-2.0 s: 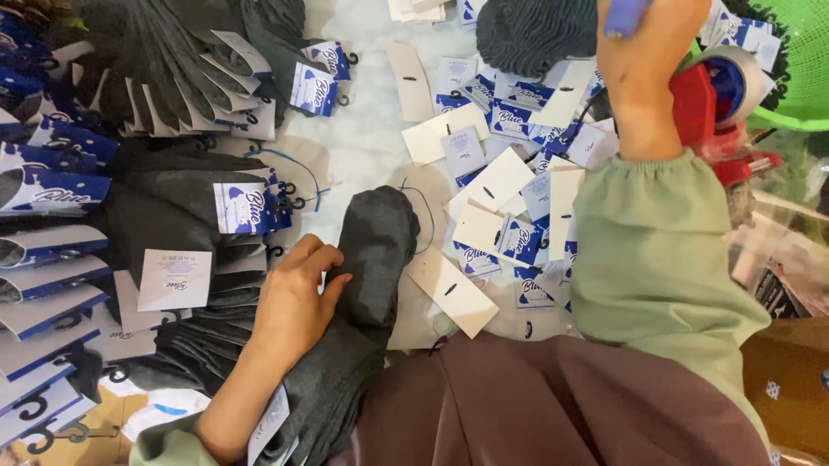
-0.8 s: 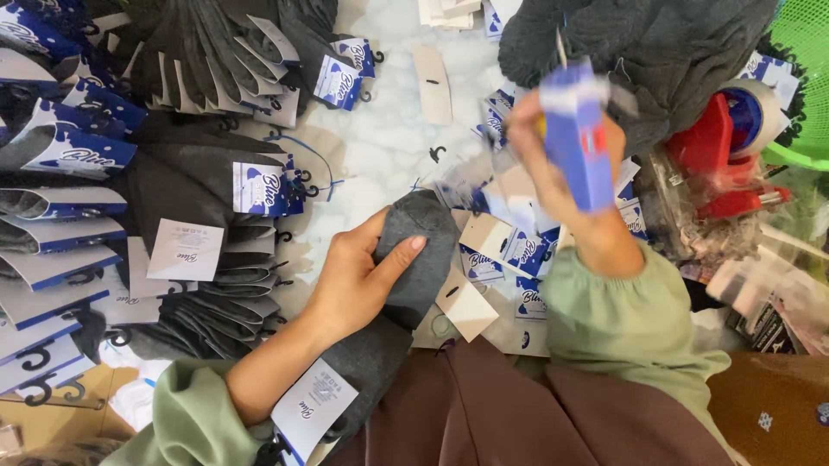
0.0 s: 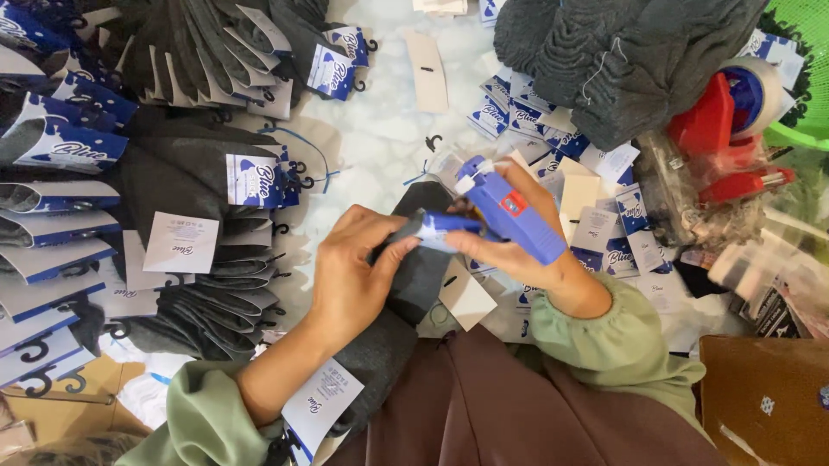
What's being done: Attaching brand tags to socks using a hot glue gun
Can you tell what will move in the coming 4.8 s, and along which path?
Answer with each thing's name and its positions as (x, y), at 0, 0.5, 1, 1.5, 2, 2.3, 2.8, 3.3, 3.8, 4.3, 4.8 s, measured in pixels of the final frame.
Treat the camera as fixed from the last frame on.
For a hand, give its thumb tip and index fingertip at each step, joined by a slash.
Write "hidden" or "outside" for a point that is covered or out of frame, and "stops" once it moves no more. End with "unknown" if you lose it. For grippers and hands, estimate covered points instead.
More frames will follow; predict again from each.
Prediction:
blue tagging gun: (509, 210) (453, 250) (451, 255) (475, 232) (414, 87) (459, 89) (422, 133) (577, 116) (507, 217) (497, 247) (448, 250)
dark gray sock pair: (412, 274) (395, 265) (405, 279) (404, 268) (344, 326) stops
dark gray sock pair: hidden hidden hidden hidden (412, 237) (400, 241) (395, 247) (406, 246) (423, 277) (408, 266) (404, 271)
blue and white brand tag: (443, 230) (401, 192) (397, 192) (401, 198) (288, 371) stops
blue and white brand tag: (426, 71) (426, 71) (426, 71) (426, 71) (420, 50) (420, 99) (447, 112) (499, 136) (450, 235) (417, 206) (407, 193)
left hand: (417, 235)/(412, 223) (386, 224)/(388, 212) (402, 241)/(415, 222) (376, 241)/(364, 187) (401, 260)/(376, 232) (372, 256)/(364, 241) (366, 265)/(362, 255) (408, 239)/(406, 190) (421, 247)/(419, 216) (394, 220)/(393, 222) (388, 224)/(390, 226)
right hand: (454, 236)/(478, 200) (423, 247)/(438, 245) (419, 251)/(432, 248) (449, 239)/(468, 269) (408, 99)/(433, 78) (451, 113)/(457, 101) (450, 156)/(441, 134) (504, 136)/(507, 113) (448, 241)/(454, 196) (452, 241)/(472, 223) (418, 245)/(432, 251)

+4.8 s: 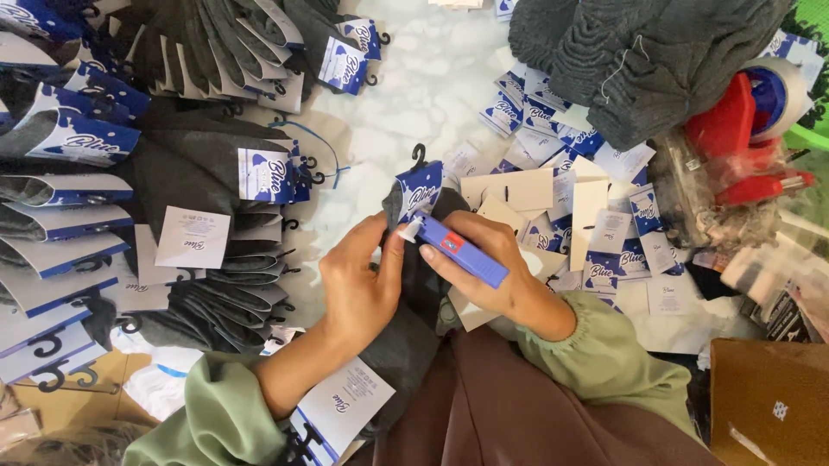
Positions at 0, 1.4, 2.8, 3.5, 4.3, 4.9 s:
blue tagging gun: (459, 250) (483, 119) (581, 149) (545, 222) (473, 254) (482, 248)
dark gray sock pair: (414, 272) (422, 350) stops
dark gray sock pair: hidden (431, 233) (417, 253) (440, 273) (418, 269) (426, 272)
blue and white brand tag: (418, 192) (370, 400) stops
blue and white brand tag: hidden hidden (536, 162) (478, 240) (427, 193) (430, 196)
left hand: (398, 223)/(400, 225) (422, 254)/(400, 221) (416, 242)/(419, 192) (438, 250)/(435, 213) (398, 224)/(404, 208) (412, 245)/(405, 245)
right hand: (428, 245)/(442, 250) (505, 107)/(505, 104) (541, 154)/(556, 143) (477, 250)/(508, 204) (442, 250)/(455, 252) (443, 250)/(459, 261)

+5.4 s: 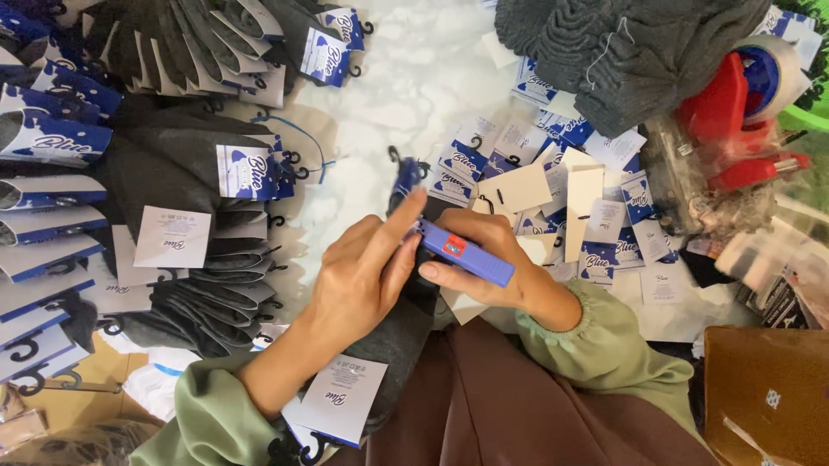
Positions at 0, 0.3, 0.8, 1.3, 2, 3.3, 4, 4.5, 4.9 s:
blue tagging gun: (462, 252) (479, 249) (486, 269) (481, 255) (474, 265) (526, 234) (484, 266) (475, 263) (474, 241)
dark gray sock pair: (417, 285) (430, 283) (435, 295) (437, 294) (424, 278) (436, 276) (429, 288) (434, 294) (430, 288)
blue and white brand tag: (408, 181) (410, 192) (413, 207) (409, 198) (430, 195) (439, 220) (432, 205) (404, 200) (401, 199)
left hand: (415, 235)/(423, 192) (426, 246)/(445, 222) (434, 256)/(437, 241) (431, 268)/(431, 222) (410, 244)/(376, 222) (420, 244)/(403, 214) (412, 252)/(414, 234) (429, 248)/(435, 216) (412, 250)/(419, 213)
right hand: (423, 260)/(440, 254) (448, 254)/(448, 268) (466, 279)/(447, 277) (467, 256)/(454, 276) (448, 280)/(455, 256) (478, 227)/(500, 202) (449, 260)/(464, 266) (444, 272)/(455, 277) (461, 235)/(452, 275)

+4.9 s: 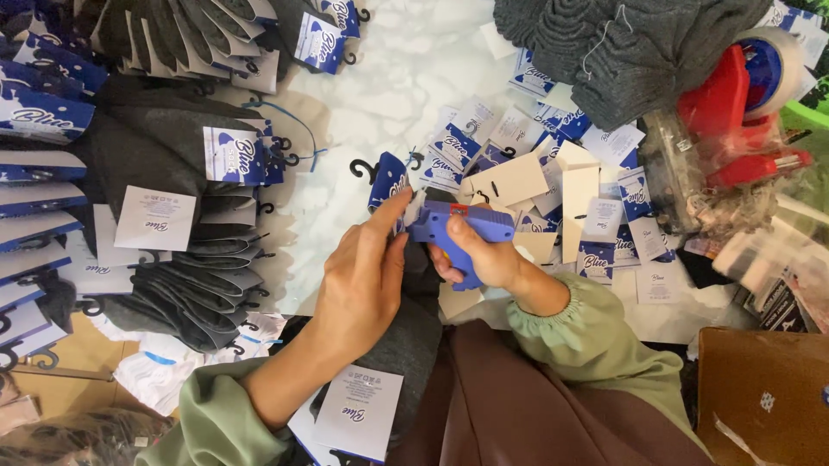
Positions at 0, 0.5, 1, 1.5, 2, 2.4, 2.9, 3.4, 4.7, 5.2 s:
blue tagging gun: (462, 229) (491, 128) (483, 114) (631, 102) (536, 233) (538, 194) (552, 201) (482, 243) (482, 210) (509, 140)
dark gray sock pair: (414, 274) (393, 323) (393, 323) (393, 323) (393, 323) (393, 323) (393, 323) (393, 323) (393, 323) hidden
dark gray sock pair: hidden (404, 226) (408, 224) (424, 214) (423, 238) (430, 251) (426, 251) (403, 237) (417, 252) (383, 306)
blue and white brand tag: (390, 184) (338, 380) (338, 380) (338, 380) (338, 380) (338, 380) (338, 380) (338, 380) (338, 380) hidden
blue and white brand tag: hidden hidden hidden (553, 127) (468, 208) (456, 213) (445, 214) (395, 168) (406, 165) (332, 369)
left hand: (396, 234)/(402, 194) (388, 219)/(381, 231) (385, 218)/(382, 206) (409, 214)/(391, 148) (444, 208)/(453, 187) (438, 226)/(429, 190) (423, 221)/(423, 211) (381, 191)/(381, 191) (388, 207)/(373, 156) (417, 194)/(387, 230)
right hand: (449, 222)/(440, 264) (475, 143)/(487, 132) (485, 132)/(483, 111) (562, 113)/(579, 93) (472, 224)/(472, 189) (462, 216)/(487, 177) (479, 184)/(494, 161) (442, 234)/(459, 228) (450, 218)/(465, 248) (521, 159)/(521, 143)

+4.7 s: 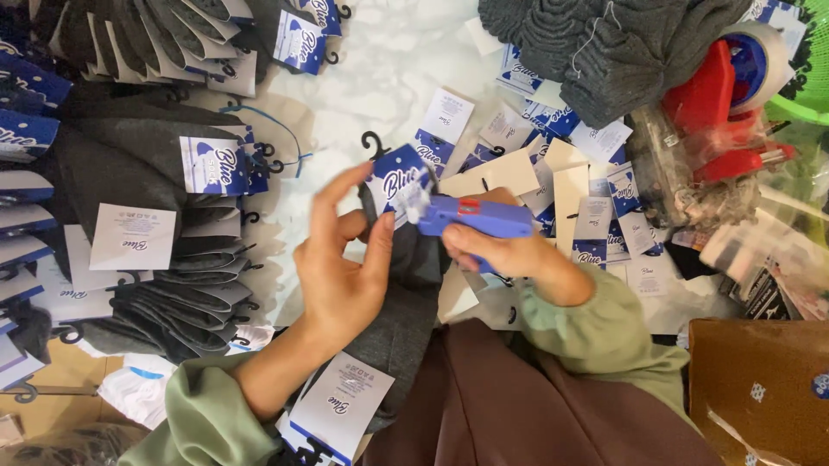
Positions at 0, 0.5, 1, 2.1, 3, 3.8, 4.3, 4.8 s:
blue tagging gun: (475, 217) (498, 139) (578, 83) (620, 188) (526, 208) (479, 231) (477, 236) (481, 214)
dark gray sock pair: (412, 265) (379, 321) stops
dark gray sock pair: hidden (423, 232) (427, 220) (432, 229) (417, 241) (415, 264) (408, 281) (421, 276)
blue and white brand tag: (399, 181) (331, 401) stops
blue and white brand tag: (440, 129) (440, 129) (508, 68) (493, 247) (427, 207) (424, 190) (421, 191) (394, 185)
left hand: (379, 219)/(363, 169) (408, 200)/(378, 236) (399, 221)/(401, 208) (431, 207)/(438, 168) (409, 201)/(405, 189) (403, 206)/(410, 197) (411, 229)/(409, 186) (407, 224)/(438, 190)
right hand: (444, 227)/(459, 256) (510, 159)/(510, 141) (526, 97)/(538, 84) (520, 176)/(538, 162) (458, 202)/(495, 170) (436, 225)/(456, 232) (433, 230)/(450, 232) (456, 211)/(453, 247)

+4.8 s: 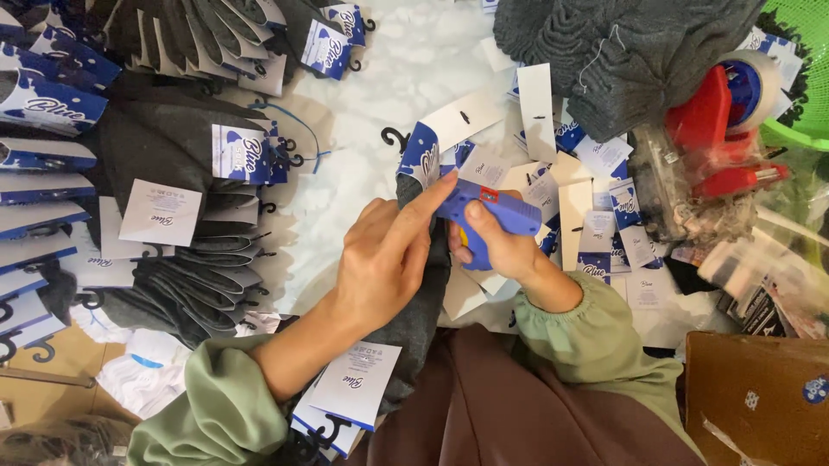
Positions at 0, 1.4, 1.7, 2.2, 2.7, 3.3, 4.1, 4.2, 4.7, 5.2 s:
blue tagging gun: (488, 211) (619, 99) (595, 200) (576, 173) (601, 183) (503, 218) (512, 221) (512, 221) (515, 216) (514, 210)
dark gray sock pair: (431, 259) (411, 323) stops
dark gray sock pair: hidden (448, 221) (462, 230) (468, 237) (457, 235) (439, 221) (447, 235) (444, 238) (451, 241) (454, 241)
blue and white brand tag: (420, 155) (358, 388) stops
blue and white brand tag: hidden (550, 131) (517, 178) (504, 189) (493, 194) (450, 138) (480, 143) (475, 146) (468, 144) (456, 136)
left hand: (421, 211)/(452, 178) (457, 227)/(456, 168) (491, 193)/(492, 153) (473, 204)/(461, 168) (458, 195)/(456, 187) (430, 164)/(428, 160) (443, 195)/(447, 162) (450, 202)/(449, 150) (441, 197)/(447, 187) (455, 190)/(479, 161)
right hand: (466, 207)/(460, 242) (557, 126)/(563, 92) (521, 186)/(533, 158) (490, 205)/(548, 143) (519, 169)/(564, 151) (465, 210)/(486, 214) (467, 207)/(482, 227) (468, 214)/(483, 226) (471, 205)/(498, 230) (482, 207)/(476, 235)

